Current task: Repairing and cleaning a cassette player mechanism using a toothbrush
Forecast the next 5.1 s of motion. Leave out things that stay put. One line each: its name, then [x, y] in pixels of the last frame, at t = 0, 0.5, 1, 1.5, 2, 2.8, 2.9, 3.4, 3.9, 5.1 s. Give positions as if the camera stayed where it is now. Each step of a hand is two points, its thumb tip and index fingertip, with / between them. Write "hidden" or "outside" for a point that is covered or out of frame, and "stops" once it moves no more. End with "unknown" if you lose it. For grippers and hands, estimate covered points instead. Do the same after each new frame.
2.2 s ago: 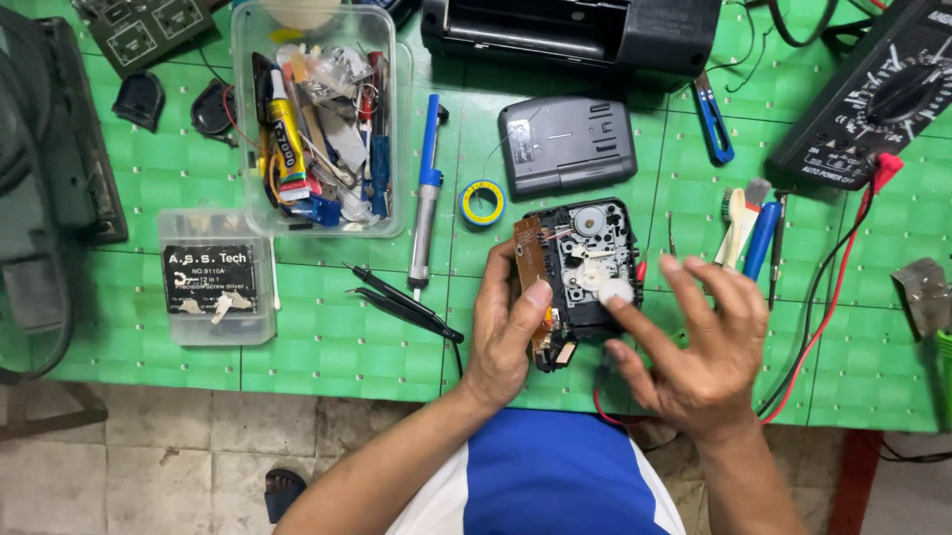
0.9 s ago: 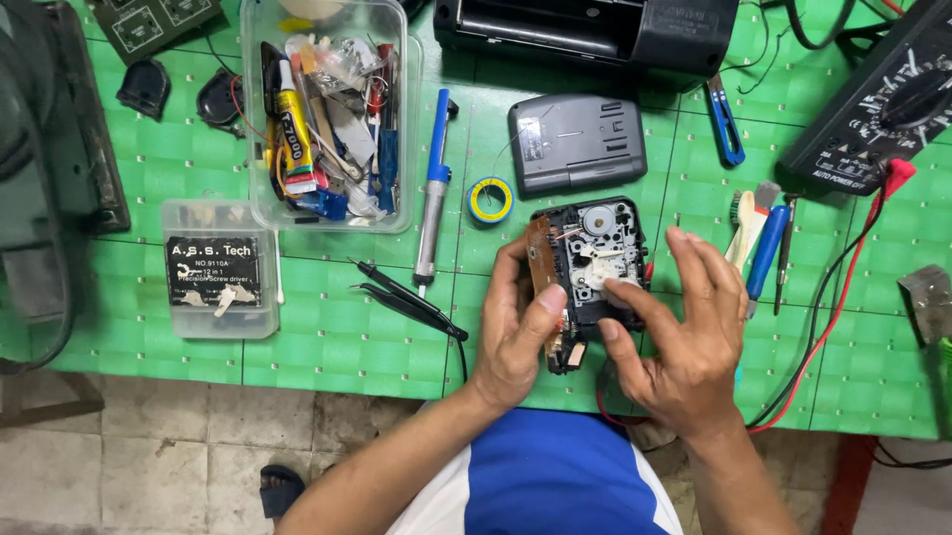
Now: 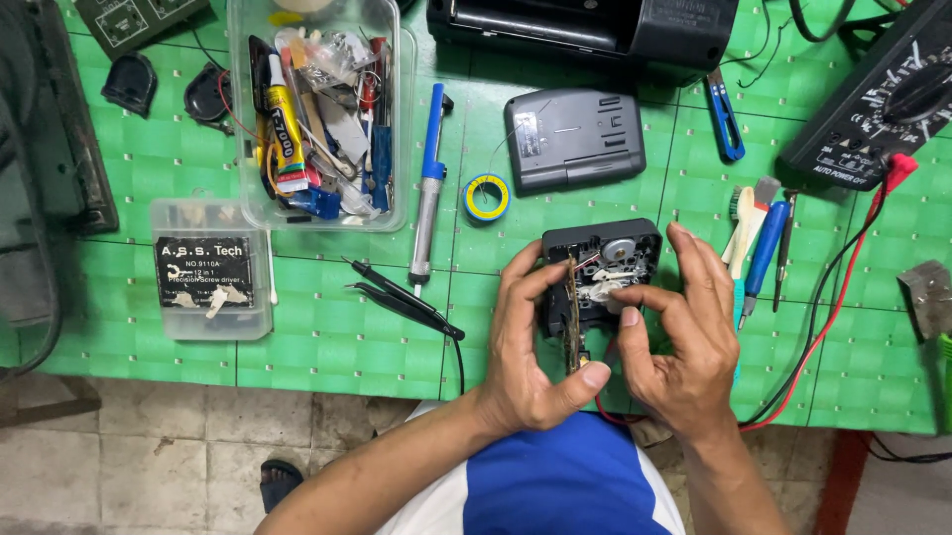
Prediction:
left hand: [598, 370]/[561, 269] [606, 382]/[568, 275] [549, 297]/[546, 235] [558, 287]/[551, 234] [559, 287]/[552, 233] [559, 288]/[552, 232] [558, 288]/[551, 232] [558, 287]/[551, 234] [561, 290]/[553, 232] [562, 293]/[552, 228]
right hand: [638, 304]/[625, 290] [637, 309]/[624, 295] [625, 305]/[612, 269] [611, 293]/[598, 249] [626, 282]/[615, 248] [639, 289]/[654, 248] [650, 301]/[675, 252] [624, 305]/[639, 282] [644, 305]/[681, 249] [634, 286]/[684, 234]

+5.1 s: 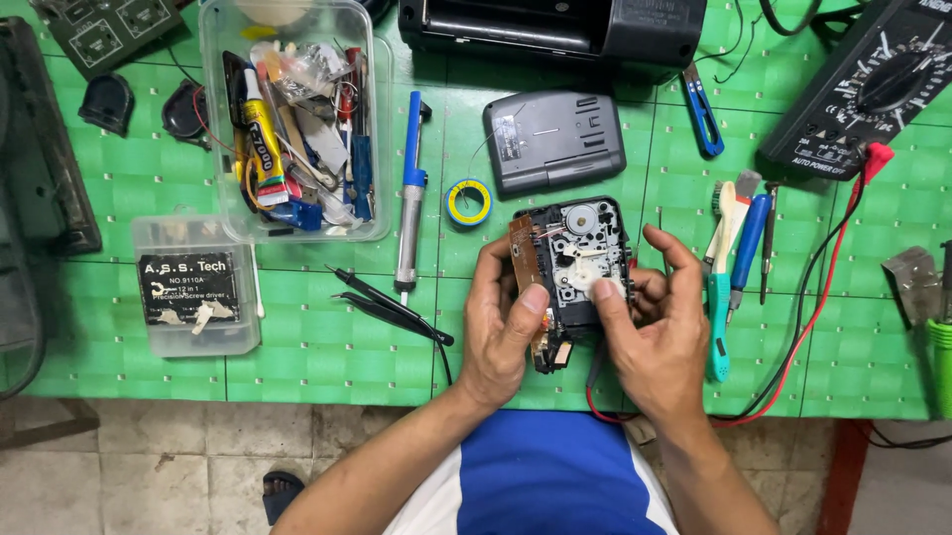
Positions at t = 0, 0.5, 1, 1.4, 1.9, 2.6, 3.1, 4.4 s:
cream and teal toothbrush: [718, 275] [718, 275] [718, 275] [718, 275] [718, 275] [755, 285] [660, 310] [668, 318]
left hand: [542, 295]/[532, 229] [541, 293]/[532, 231] [540, 292]/[531, 230] [541, 294]/[533, 232] [532, 292]/[527, 235] [545, 272]/[520, 224] [562, 282]/[524, 227] [569, 299]/[530, 232]
right hand: [617, 284]/[664, 230] [609, 295]/[665, 233] [624, 287]/[662, 231] [607, 289]/[657, 228] [641, 297]/[672, 247] [755, 279]/[769, 285] [654, 313]/[660, 308] [659, 324]/[670, 322]

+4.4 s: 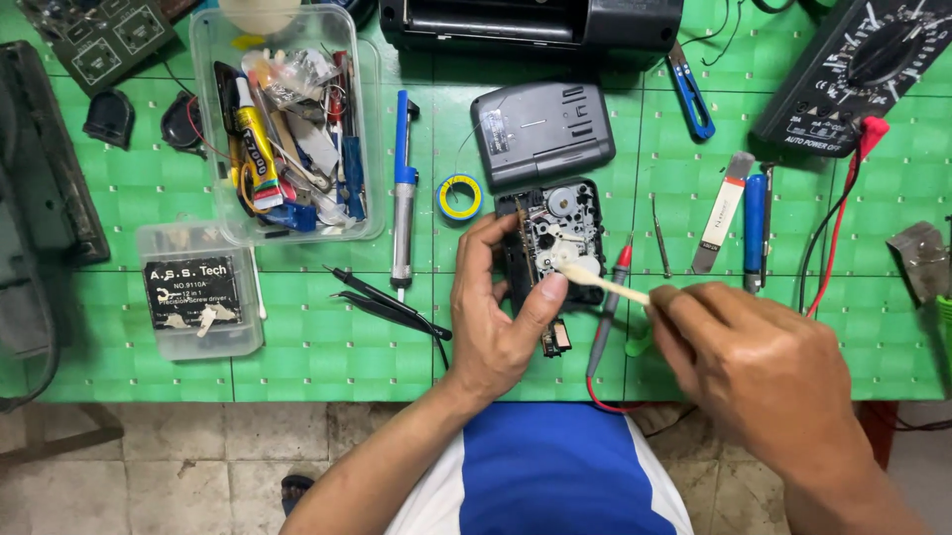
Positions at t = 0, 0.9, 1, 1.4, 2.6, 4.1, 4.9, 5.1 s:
cream and teal toothbrush: [660, 303] [637, 293] [634, 287] [640, 260] [693, 267] [678, 222] [666, 229] [681, 213]
left hand: [556, 286]/[518, 222] [518, 272]/[512, 220] [523, 276]/[514, 220] [522, 271]/[514, 219] stops
right hand: [651, 309]/[661, 307] [632, 297]/[635, 287] [626, 291]/[631, 278] [631, 257]/[640, 254] [693, 265]/[690, 260] [665, 209]/[675, 219] [654, 223]/[663, 225] [677, 201]/[683, 214]

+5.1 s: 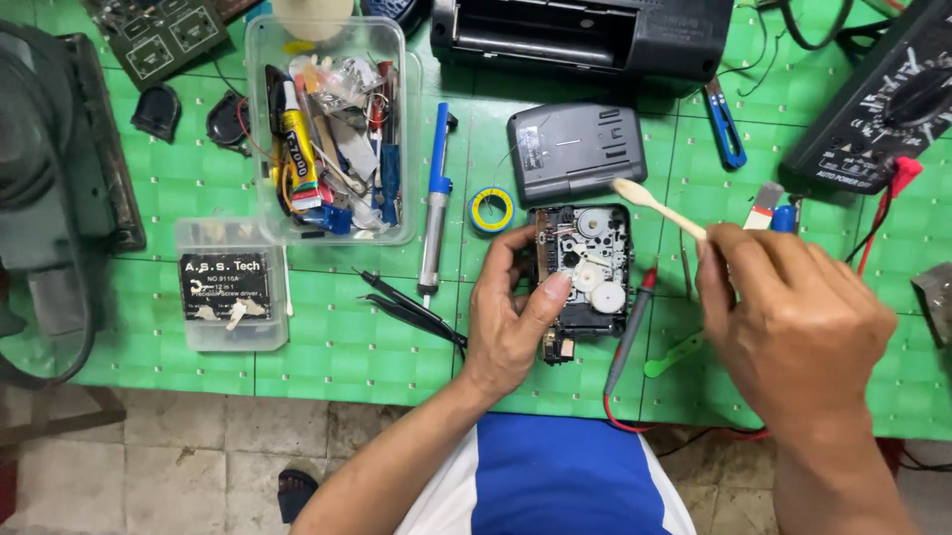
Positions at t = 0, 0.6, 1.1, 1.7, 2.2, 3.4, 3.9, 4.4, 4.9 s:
cream and teal toothbrush: [714, 241] [683, 223] [650, 234] [750, 230] [746, 281] [759, 245] [744, 287] [709, 374] [694, 341]
right hand: [711, 229]/[717, 243] [681, 209]/[686, 225] [647, 222]/[653, 229] [736, 220]/[757, 222] [728, 271]/[745, 271] [751, 234]/[760, 236] [737, 277]/[741, 280] [697, 383]/[702, 373] [690, 347]/[691, 336]

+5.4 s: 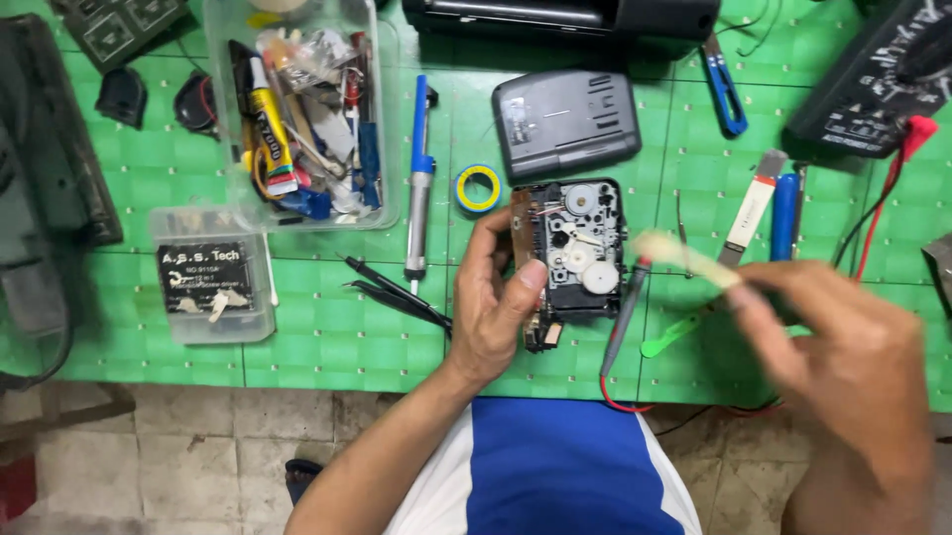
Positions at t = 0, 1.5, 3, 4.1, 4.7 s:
cream and teal toothbrush: [747, 285] [737, 272] [742, 293] [693, 318] [675, 322]
right hand: [736, 293]/[741, 276] [583, 308]/[617, 192] [736, 293]/[740, 284] [696, 320]/[686, 308] [680, 326]/[670, 312]

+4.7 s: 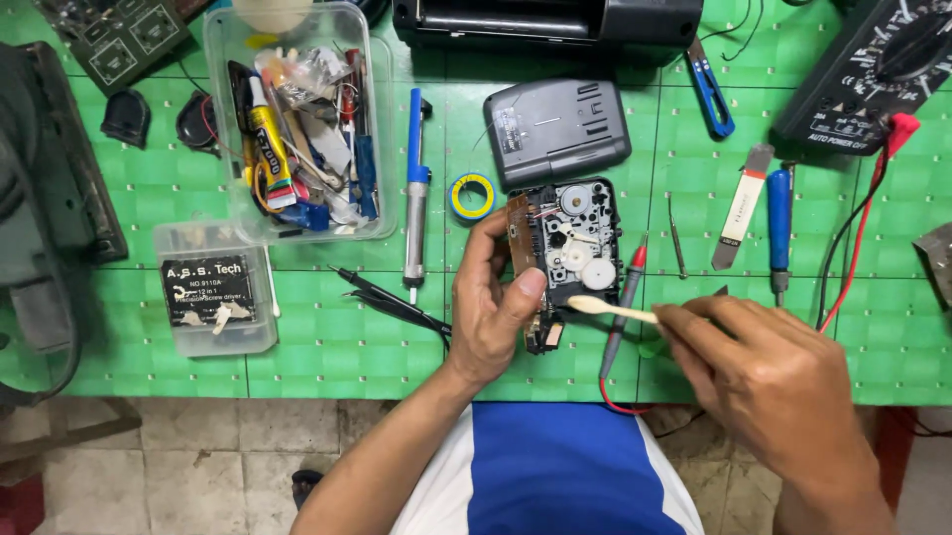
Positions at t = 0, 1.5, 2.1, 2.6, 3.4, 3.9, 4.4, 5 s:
cream and teal toothbrush: [666, 321] [730, 226] [647, 213] [628, 206] [709, 247] [736, 223] [694, 253] [832, 335]
right hand: [672, 325]/[661, 312] [725, 218]/[732, 215] [645, 204]/[642, 201] [631, 201]/[620, 194] [708, 241]/[710, 244] [731, 213]/[730, 211] [692, 253]/[688, 246] [789, 306]/[803, 300]

